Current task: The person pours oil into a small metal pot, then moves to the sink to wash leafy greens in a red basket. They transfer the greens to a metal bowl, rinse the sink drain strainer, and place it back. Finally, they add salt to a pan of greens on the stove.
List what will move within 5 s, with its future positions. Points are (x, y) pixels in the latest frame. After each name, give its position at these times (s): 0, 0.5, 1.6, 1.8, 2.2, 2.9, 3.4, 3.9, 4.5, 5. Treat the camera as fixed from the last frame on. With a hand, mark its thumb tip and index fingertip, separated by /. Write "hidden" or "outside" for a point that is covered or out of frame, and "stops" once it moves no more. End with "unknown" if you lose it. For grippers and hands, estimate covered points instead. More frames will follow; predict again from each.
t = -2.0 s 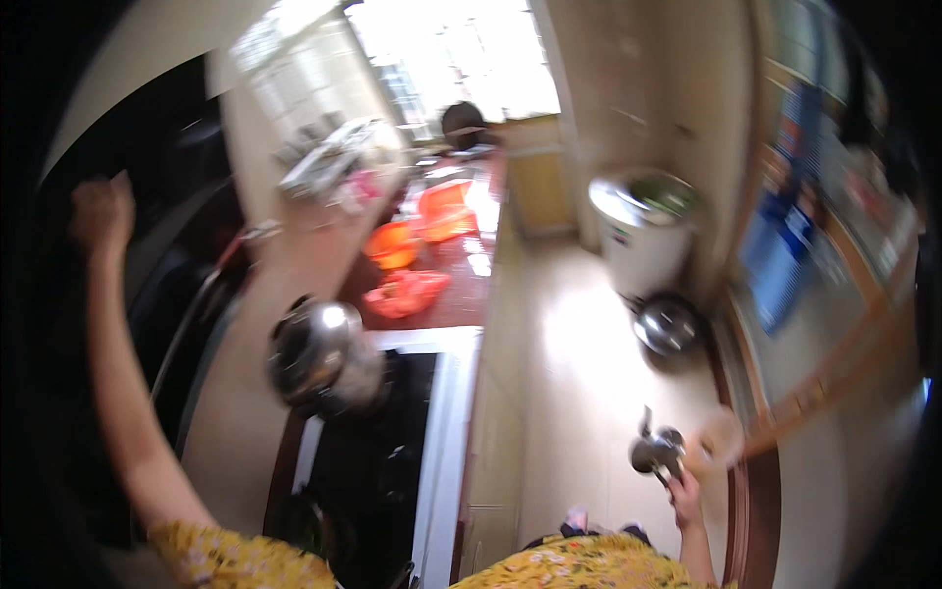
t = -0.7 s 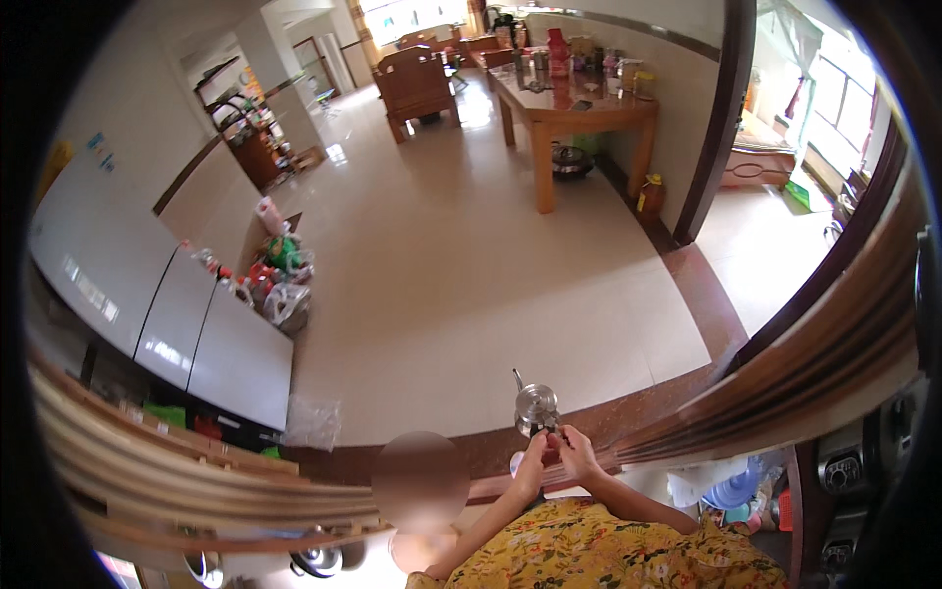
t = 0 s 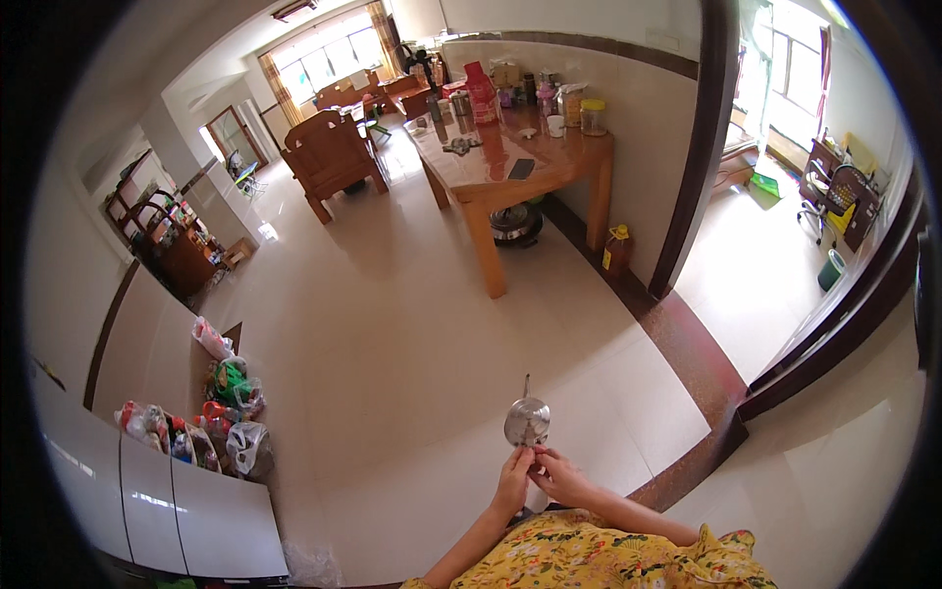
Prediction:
small steel oil pot with spout and hinged lid: (527, 421) (541, 267) (556, 142) (555, 139) (556, 155) stops
large cooking oil bottle with yellow cap: (617, 252) (617, 252) (617, 252) (617, 252) (617, 252) (617, 252) (621, 253) (619, 258) (621, 143) (594, 105)
black smartphone: (521, 169) (521, 169) (521, 169) (521, 169) (521, 169) (518, 178) (502, 187) (490, 176) (517, 103) (517, 103)
left hand: (526, 448)/(539, 445) (539, 300)/(542, 312) (556, 166)/(558, 179) (555, 168)/(556, 179) (552, 180)/(556, 185) (516, 202)/(504, 185) (497, 199)/(475, 189) (483, 200)/(466, 187) (500, 129)/(497, 126) (550, 91)/(551, 88)
right hand: (534, 472)/(530, 458) (574, 300)/(575, 302) (566, 156)/(568, 150) (564, 156)/(563, 149) (577, 183)/(577, 180) (616, 265)/(618, 267) (606, 268)/(614, 266) (621, 269)/(627, 274) (644, 145)/(646, 148) (620, 87)/(620, 89)

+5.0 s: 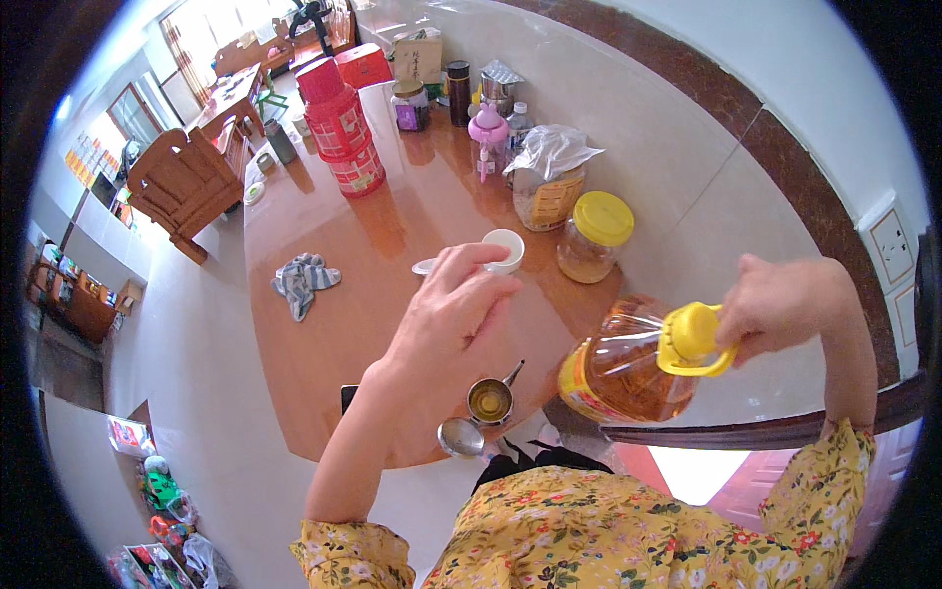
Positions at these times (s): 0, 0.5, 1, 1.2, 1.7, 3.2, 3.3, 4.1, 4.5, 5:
large cooking oil bottle with yellow cap: (636, 364) (636, 309) (655, 317) (653, 320) (652, 318) (613, 329) (614, 330) (647, 362) (621, 436) (588, 456)
left hand: (501, 304)/(511, 290) (604, 296)/(617, 272) (670, 286)/(668, 266) (681, 282)/(666, 271) (678, 283)/(659, 278) (537, 312)/(546, 318) (539, 312)/(547, 318) (547, 372)/(557, 366) (577, 426)/(588, 416) (612, 446)/(622, 438)
right hand: (741, 368)/(737, 359) (702, 301)/(691, 302) (663, 326)/(664, 310) (642, 319)/(652, 308) (623, 323)/(644, 320) (643, 348)/(672, 352) (646, 349)/(673, 354) (685, 381)/(711, 367) (639, 449)/(680, 426) (581, 454)/(613, 430)

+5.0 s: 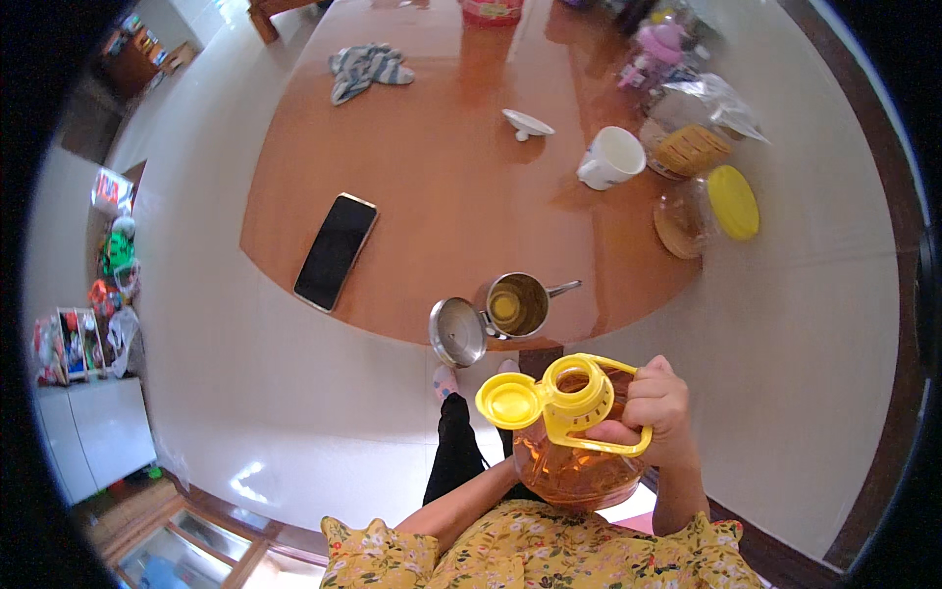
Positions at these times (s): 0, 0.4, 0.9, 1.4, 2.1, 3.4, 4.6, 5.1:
large cooking oil bottle with yellow cap: (580, 439) (590, 424) (603, 421) (604, 423) (604, 421) (637, 388) (664, 341) (701, 352)
left hand: (591, 434)/(603, 431) (608, 446)/(620, 441) (624, 453)/(635, 445) (623, 461)/(634, 451) (623, 457)/(636, 444) (581, 372)/(603, 374) (548, 337)/(566, 330) (635, 432)/(634, 424)
right hand: (588, 438)/(637, 430) (588, 405)/(632, 394) (593, 393)/(630, 383) (594, 395)/(634, 387) (595, 393)/(635, 385) (688, 413)/(725, 377) (757, 377)/(766, 356) (744, 394)/(754, 371)

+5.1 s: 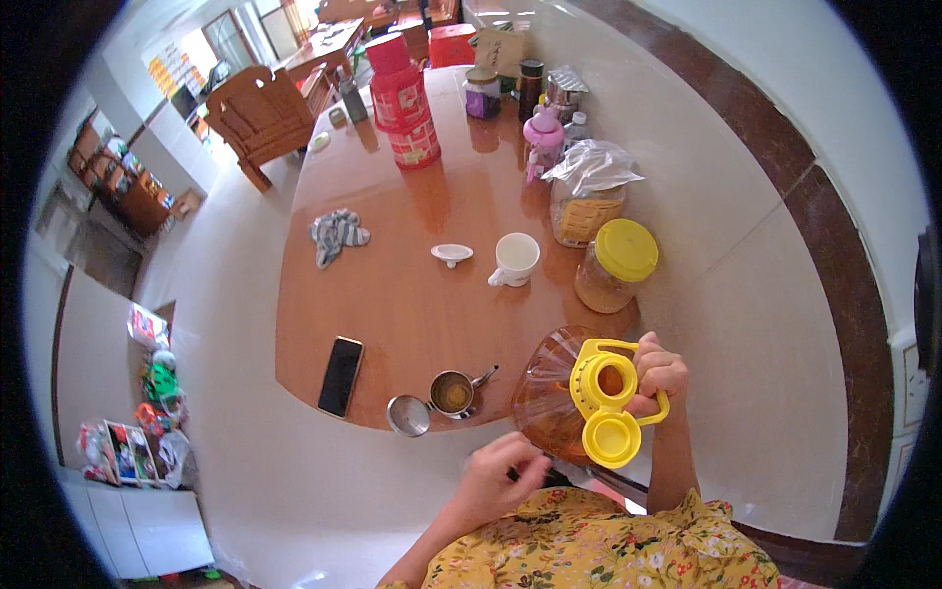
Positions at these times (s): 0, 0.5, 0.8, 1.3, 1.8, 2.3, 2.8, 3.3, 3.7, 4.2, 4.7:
small steel oil pot with spout and hinged lid: (452, 393) (452, 393) (452, 393) (452, 393) (452, 393) (455, 393) (443, 415) (457, 404) (453, 409) (366, 504) outside
large cooking oil bottle with yellow cap: (580, 395) (606, 395) (606, 401) (549, 444) (578, 500) (566, 438) (558, 430) (551, 423) (546, 418) (546, 418) hidden
left hand: (542, 466)/(540, 460) (614, 404)/(625, 380) (607, 394)/(620, 373) (598, 461)/(612, 437) (381, 433)/(393, 423) (412, 414)/(416, 394) (398, 425)/(414, 427) (416, 418)/(425, 432) (421, 435)/(431, 449) (360, 523)/(378, 530) outside
right hand: (622, 419)/(651, 394) (609, 416)/(642, 394) (610, 417)/(647, 394) (676, 461)/(689, 457) (658, 520)/(668, 509) (571, 468)/(574, 464) (558, 434)/(564, 430) (535, 467)/(537, 468) (483, 411)/(485, 404) (362, 519)/(367, 513) outside

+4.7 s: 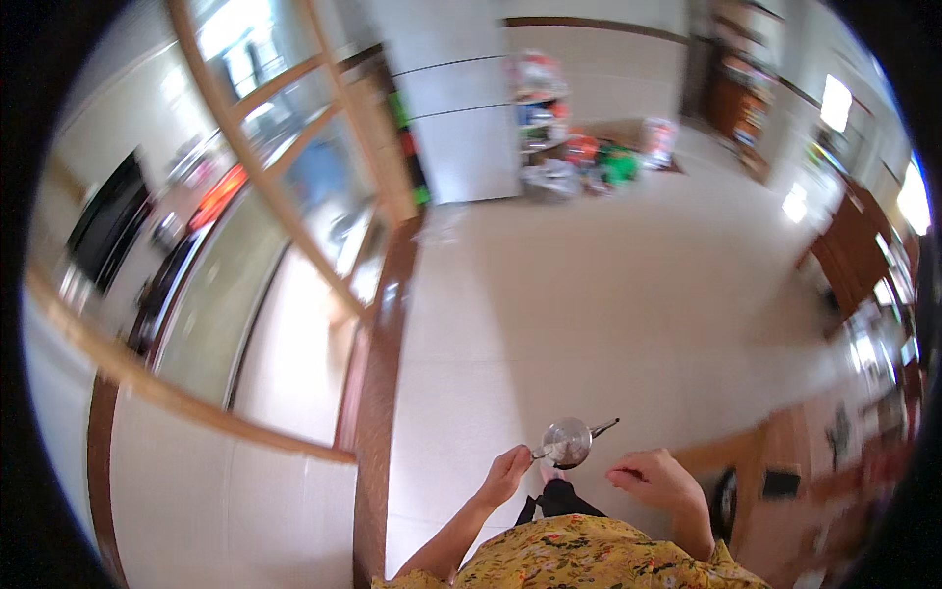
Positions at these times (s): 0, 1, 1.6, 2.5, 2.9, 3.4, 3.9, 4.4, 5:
small steel oil pot with spout and hinged lid: (567, 442) (261, 345) (184, 345) (129, 385) (121, 391) stops
left hand: (524, 451)/(522, 468) (261, 375)/(274, 381) (190, 369)/(199, 369) (138, 403)/(144, 403) (129, 405)/(136, 405) (132, 409)/(139, 409) (132, 409)/(137, 409) (117, 420)/(121, 426) (117, 436)/(119, 438)
right hand: (613, 474)/(612, 473) (324, 325)/(332, 326) (243, 324)/(248, 326) (173, 366)/(178, 367) (157, 370)/(161, 369) (147, 371)/(150, 371) (144, 373)/(148, 373) (133, 397)/(135, 400) (137, 423)/(138, 421)

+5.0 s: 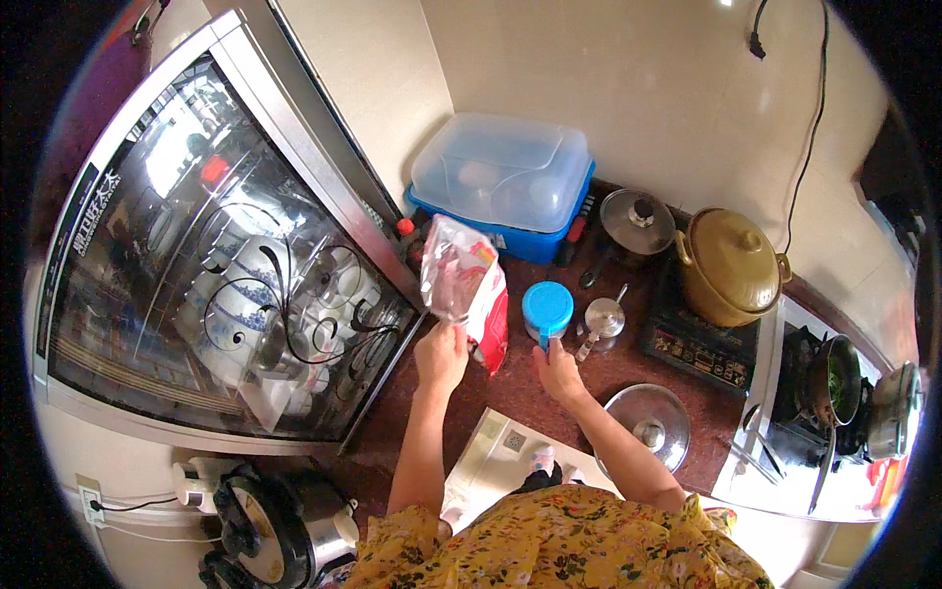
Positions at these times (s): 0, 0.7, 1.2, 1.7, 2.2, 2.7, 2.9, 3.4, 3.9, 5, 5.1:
open red foil snack bag: (465, 289) (422, 358) (431, 352) (435, 350) (440, 349) (442, 350) (435, 352) (433, 355) (512, 374) outside outside
seasoning container with blue lid and handle: (548, 309) (527, 276) stops
left hand: (460, 327)/(457, 329) (419, 402)/(416, 401) (426, 395)/(425, 389) (432, 398)/(427, 400) (436, 405)/(431, 404) (439, 407)/(434, 404) (432, 408)/(429, 407) (427, 399)/(427, 391) (493, 410)/(492, 396) outside outside
right hand: (535, 351)/(547, 344) (506, 310)/(519, 312) (594, 363)/(603, 369) (577, 286)/(584, 273) (483, 262)/(489, 249) (477, 267)/(482, 242) (545, 337)/(558, 336) (577, 350)/(597, 359) (598, 417)/(604, 382) outside outside

